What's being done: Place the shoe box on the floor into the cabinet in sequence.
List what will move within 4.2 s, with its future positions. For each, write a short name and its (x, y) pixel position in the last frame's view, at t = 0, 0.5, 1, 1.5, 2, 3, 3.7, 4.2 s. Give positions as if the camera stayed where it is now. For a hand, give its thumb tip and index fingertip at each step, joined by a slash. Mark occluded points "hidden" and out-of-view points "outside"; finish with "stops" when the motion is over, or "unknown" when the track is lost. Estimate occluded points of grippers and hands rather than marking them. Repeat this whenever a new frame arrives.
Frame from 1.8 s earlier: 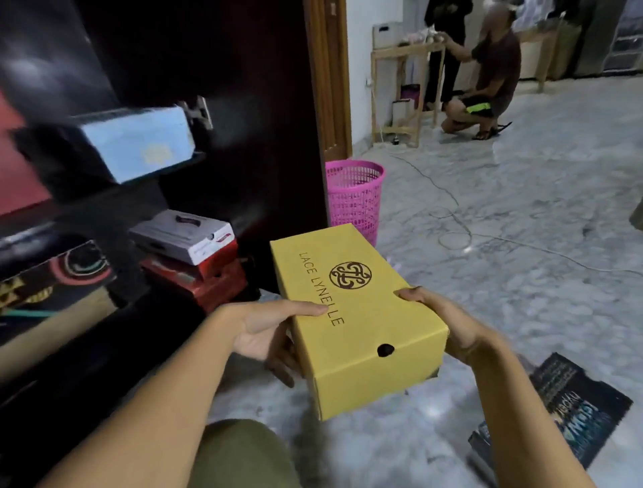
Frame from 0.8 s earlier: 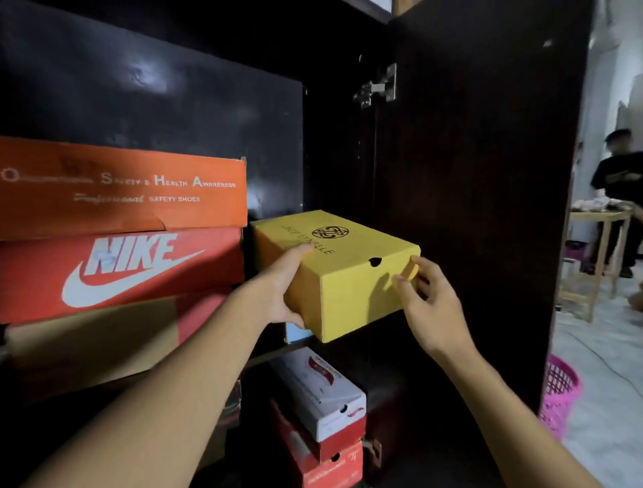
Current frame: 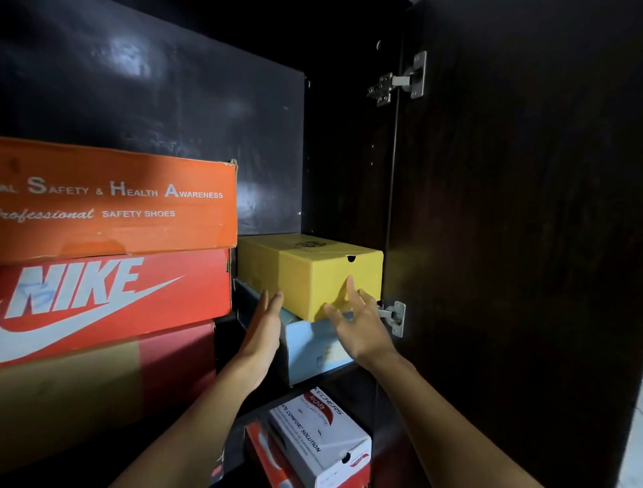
left hand: (287, 283)/(267, 282) (312, 294)/(291, 277) (376, 380)/(341, 357) outside unknown
right hand: (325, 302)/(349, 274) (318, 328)/(345, 296) (431, 440)/(436, 400) outside unknown

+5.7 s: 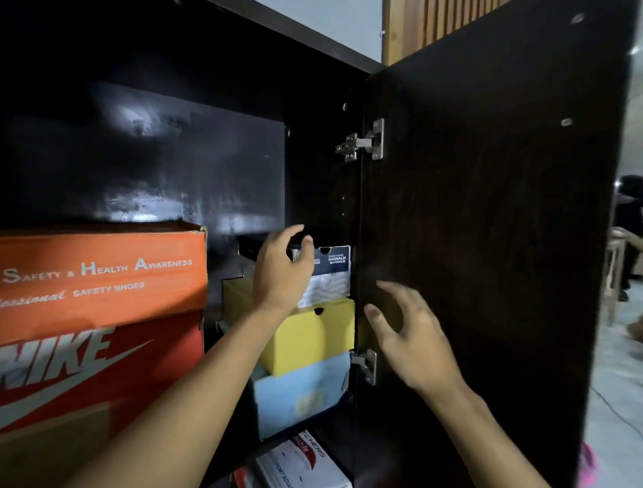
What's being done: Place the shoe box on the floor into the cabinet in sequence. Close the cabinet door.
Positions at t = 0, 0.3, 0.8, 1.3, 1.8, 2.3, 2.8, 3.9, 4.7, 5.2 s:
black Skechers shoe box: (306, 272) (292, 277) (292, 277) hidden hidden hidden hidden hidden hidden hidden
dark wooden cabinet door: (487, 262) (487, 262) (484, 347) (315, 341) (295, 317) (281, 297) (303, 369) stops
left hand: (309, 237)/(305, 227) (419, 236)/(423, 231) (518, 226)/(486, 187) (305, 237)/(288, 186) (221, 227)/(202, 185) (202, 228)/(185, 195) (200, 257)/(189, 226) unknown
right hand: (368, 305)/(374, 277) (554, 325)/(580, 291) (535, 323)/(545, 287) (268, 347)/(299, 285) (202, 339)/(244, 256) (211, 333)/(223, 263) (227, 339)/(237, 293) unknown

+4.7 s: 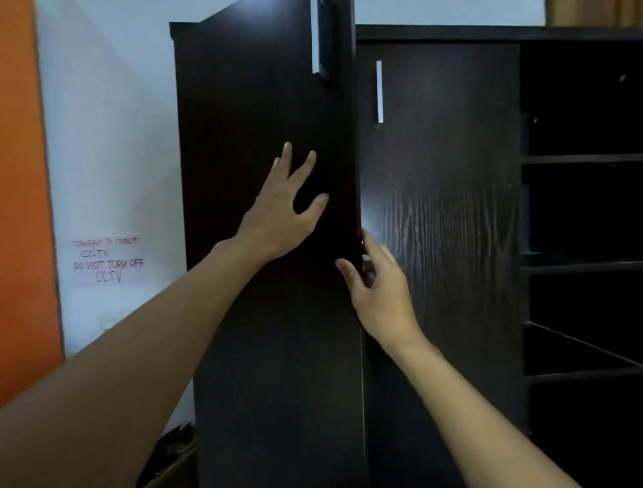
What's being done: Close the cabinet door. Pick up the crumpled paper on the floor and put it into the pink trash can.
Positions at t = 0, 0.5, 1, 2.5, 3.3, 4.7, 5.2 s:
left hand: (326, 196)/(311, 148) (332, 207)/(321, 163) (299, 251)/(304, 210) outside outside outside outside
right hand: (339, 262)/(351, 222) (328, 270)/(341, 234) (323, 295)/(334, 249) outside outside outside outside

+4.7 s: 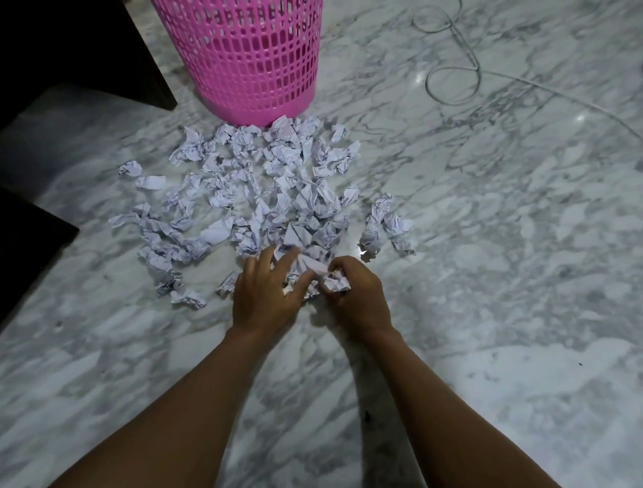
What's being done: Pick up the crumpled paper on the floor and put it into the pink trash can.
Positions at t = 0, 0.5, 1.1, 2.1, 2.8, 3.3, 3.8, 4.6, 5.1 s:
handful of crumpled white paper: (281, 277) (285, 280) (288, 282) (291, 280) (294, 285) (293, 285) (289, 272) outside outside
handful of crumpled white paper: (332, 280) (372, 220) (348, 228) (287, 236) (319, 178) (301, 198) (294, 202) outside outside
left hand: (307, 271)/(294, 253) (300, 270)/(288, 254) (297, 273)/(288, 257) (296, 275)/(291, 270) (308, 285)/(299, 277) (302, 279)/(296, 277) (301, 274)/(292, 272) outside outside
right hand: (321, 284)/(330, 270) (367, 229)/(359, 207) (333, 249)/(352, 222) (296, 253)/(291, 223) (322, 194)/(330, 162) (286, 224)/(307, 181) (302, 230)/(305, 215) outside outside

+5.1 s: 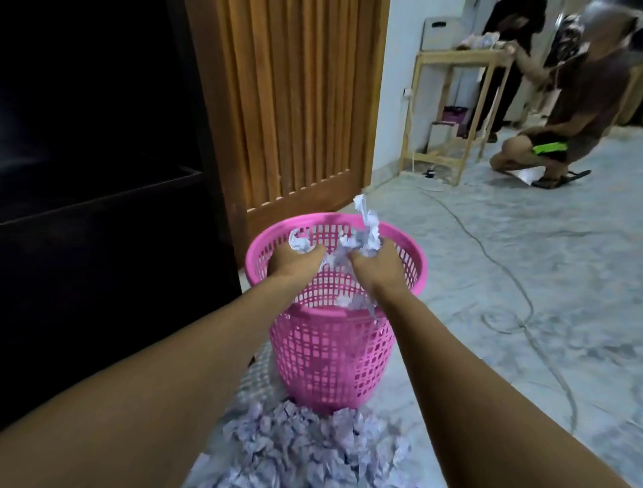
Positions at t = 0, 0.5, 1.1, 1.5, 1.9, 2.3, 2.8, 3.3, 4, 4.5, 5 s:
handful of crumpled white paper: hidden hidden outside outside outside outside outside outside outside (304, 463) (312, 475)
left hand: (324, 243)/(317, 252) (306, 299)/(305, 296) outside outside outside outside outside outside outside outside/(245, 460) outside
right hand: (342, 245)/(356, 243) (341, 286)/(351, 267) outside outside outside outside outside outside outside (296, 461)/(300, 425) (306, 485)/(310, 465)

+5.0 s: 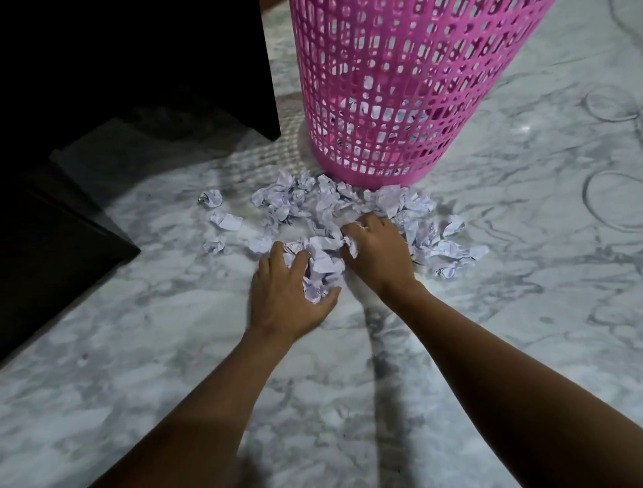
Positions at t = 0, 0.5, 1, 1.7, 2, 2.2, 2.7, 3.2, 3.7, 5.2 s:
handful of crumpled white paper: (313, 270) (327, 282) hidden hidden hidden hidden hidden hidden hidden hidden
handful of crumpled white paper: (357, 239) (367, 221) (421, 127) outside hidden hidden hidden hidden hidden hidden
handful of crumpled white paper: hidden hidden hidden hidden hidden hidden (368, 331) (359, 292) (405, 217) (372, 240)
handful of crumpled white paper: hidden hidden hidden (440, 240) (440, 240) (440, 240) (440, 240) (433, 262) (466, 237) (411, 228)
left hand: (334, 286)/(306, 258) (317, 290)/(304, 270) (356, 200)/(355, 192) outside outside outside (389, 342)/(381, 284) (363, 296)/(369, 294) (419, 215)/(398, 163) (377, 232)/(366, 238)
right hand: (345, 251)/(349, 236) (367, 238)/(364, 201) (397, 154)/(390, 126) outside outside outside (444, 220)/(457, 192) (422, 275)/(429, 268) (472, 245)/(473, 232) (406, 238)/(403, 234)

